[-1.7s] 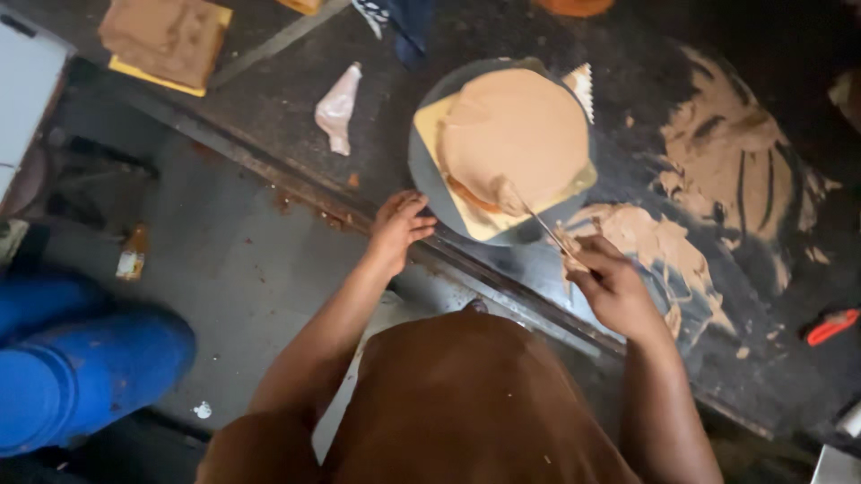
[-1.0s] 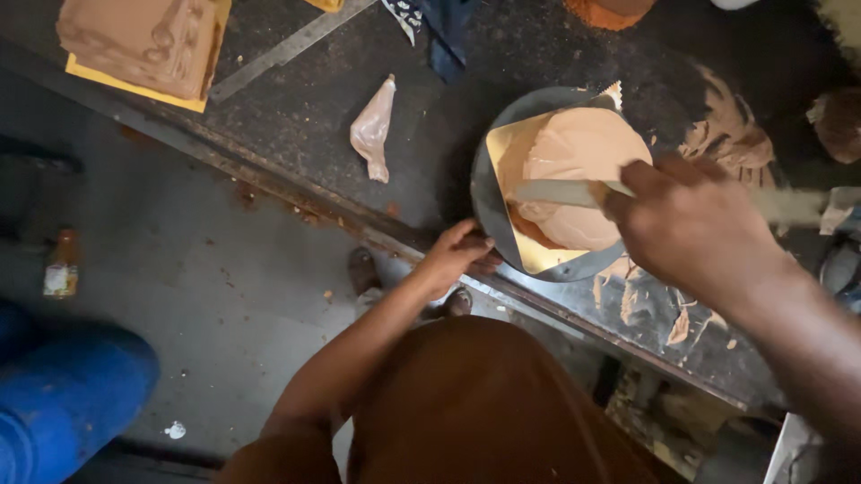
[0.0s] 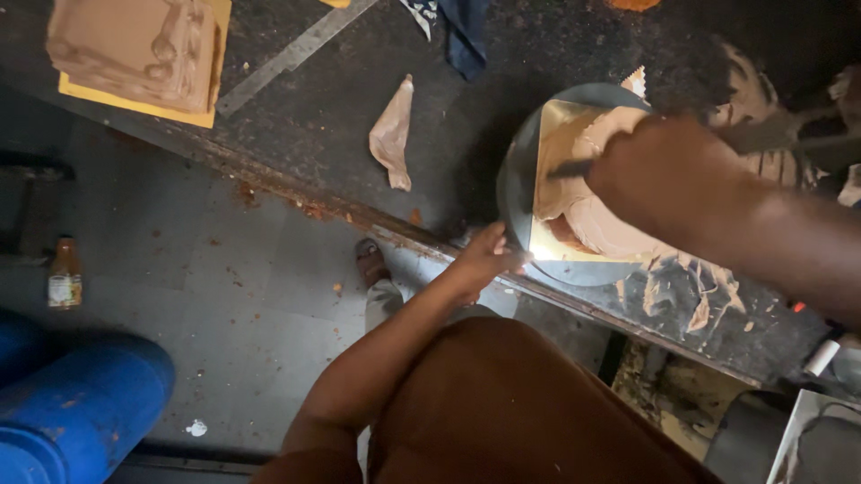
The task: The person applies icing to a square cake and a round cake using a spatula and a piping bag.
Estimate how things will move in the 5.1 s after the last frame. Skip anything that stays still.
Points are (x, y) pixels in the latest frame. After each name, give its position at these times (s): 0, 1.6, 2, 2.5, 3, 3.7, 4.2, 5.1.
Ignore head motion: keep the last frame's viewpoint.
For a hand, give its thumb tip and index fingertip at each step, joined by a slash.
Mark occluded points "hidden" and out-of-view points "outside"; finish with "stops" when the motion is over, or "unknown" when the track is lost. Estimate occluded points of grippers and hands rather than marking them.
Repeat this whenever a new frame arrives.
long metal icing spatula: (727, 140) hidden (643, 282) (638, 296) (649, 257) (618, 206) (582, 193) (732, 130)
round iced cake on gold board: (600, 184) (614, 192) (592, 180) (587, 159) (610, 179) (599, 183) (600, 193) (602, 199)
round grey cake turntable: (587, 186) (598, 197) (584, 184) (579, 168) (598, 185) (585, 186) stops
left hand: (529, 256)/(530, 233) (511, 225)/(508, 201) (515, 230)/(513, 215) (520, 246)/(511, 242) (535, 248)/(525, 235) (531, 250)/(528, 232) (540, 254)/(533, 242) (535, 261)/(536, 234)

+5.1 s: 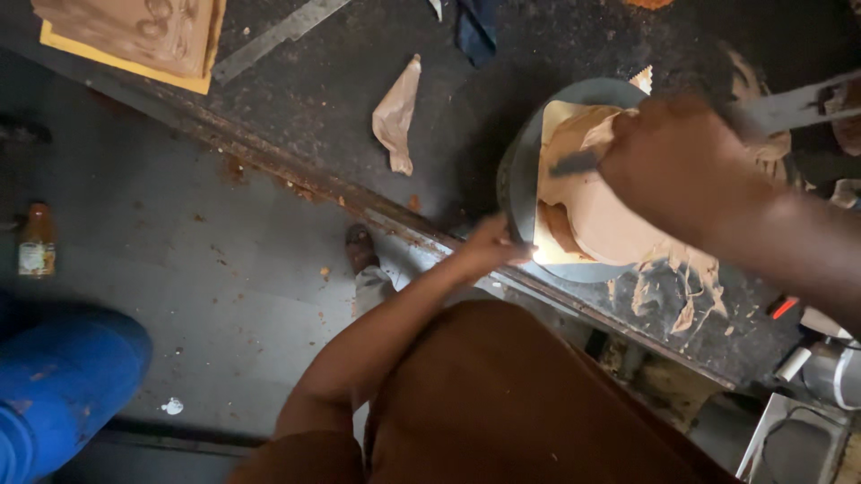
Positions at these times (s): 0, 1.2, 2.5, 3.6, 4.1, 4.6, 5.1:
long metal icing spatula: (747, 118) (661, 269) (649, 251) (576, 181) (569, 166) (728, 107) (623, 234)
round iced cake on gold board: (603, 191) (600, 176) (613, 177) (591, 181) (585, 187) (584, 190) (604, 190)
left hand: (533, 249)/(535, 223) (496, 219)/(495, 215) (515, 228)/(510, 212) (509, 220)/(511, 214) (505, 214)/(506, 201) (500, 205)/(493, 188) (507, 225)/(502, 207)
right hand: (650, 183)/(640, 173) (674, 279)/(673, 280) (672, 297)/(668, 278) (640, 193)/(630, 181) (623, 190)/(613, 179) (635, 172)/(619, 155) (822, 249)/(825, 227)

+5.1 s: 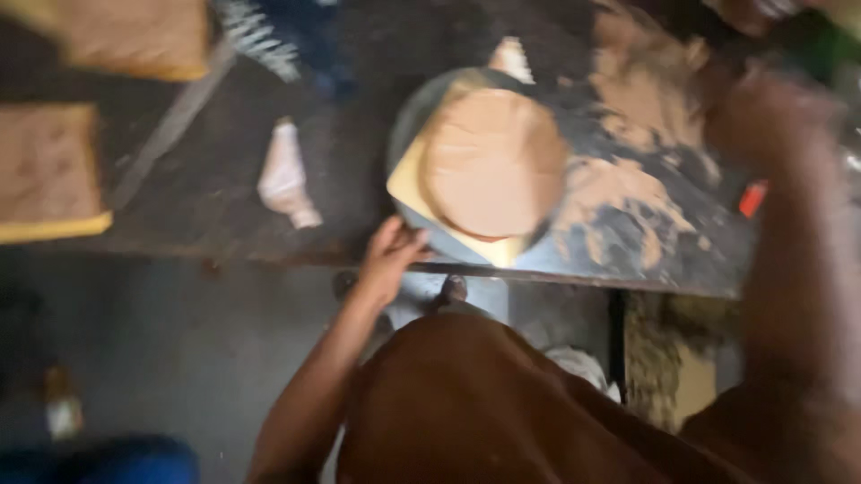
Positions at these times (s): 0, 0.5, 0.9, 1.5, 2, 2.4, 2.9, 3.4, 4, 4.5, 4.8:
long metal icing spatula: (524, 197) (538, 244) (676, 214) (608, 257) (667, 239) (543, 228) (619, 232) (538, 232) (627, 289) (501, 352) (449, 415)
round iced cake on gold board: (490, 164) (463, 161) (448, 154) stops
round grey cake turntable: (476, 169) (452, 163) (441, 159) stops
left hand: (419, 235)/(412, 218) (406, 238)/(404, 231) (402, 243)/(400, 236) (408, 244)/(407, 237) (409, 247)/(400, 251) (417, 248)/(412, 244) (404, 250)/(402, 249) (440, 299)/(437, 289) (597, 398)/(593, 380) (459, 456)/(454, 446) (465, 481)/(456, 460)
right hand: (717, 125)/(711, 102) (552, 289)/(558, 263) (645, 246)/(655, 237) (622, 271)/(607, 248) (660, 271)/(667, 250) (553, 264)/(551, 253) (621, 268)/(620, 270) (563, 265)/(557, 252) (537, 288)/(529, 257) (530, 262)/(535, 211) (410, 319)/(393, 256)

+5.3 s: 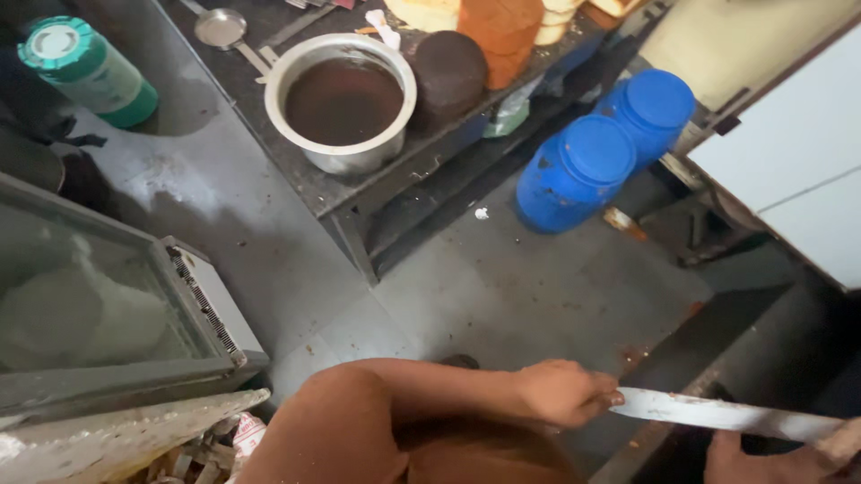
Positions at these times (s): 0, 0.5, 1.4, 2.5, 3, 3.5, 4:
long metal icing spatula: (727, 415) (722, 366) outside outside outside outside outside
left hand: (618, 403)/(610, 405) (607, 374)/(599, 379) outside outside outside outside outside
right hand: (720, 401)/(825, 421) (730, 407)/(842, 420) outside outside outside outside outside

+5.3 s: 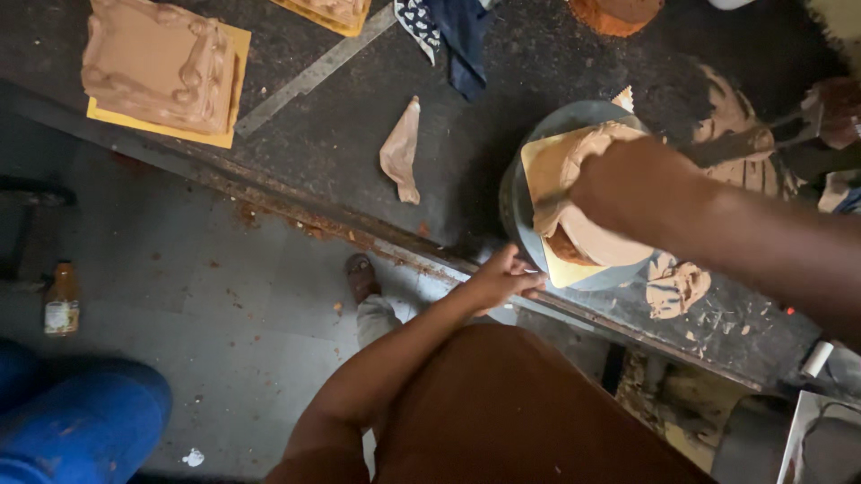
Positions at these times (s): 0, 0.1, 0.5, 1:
long metal icing spatula: (706, 155) (683, 154) (701, 162) (701, 134)
left hand: (543, 274)/(536, 254) (546, 277)/(532, 253) (532, 273)/(507, 242) (528, 257)/(525, 235)
right hand: (619, 202)/(588, 190) (617, 214)/(612, 204) (627, 224)/(615, 212) (622, 194)/(588, 178)

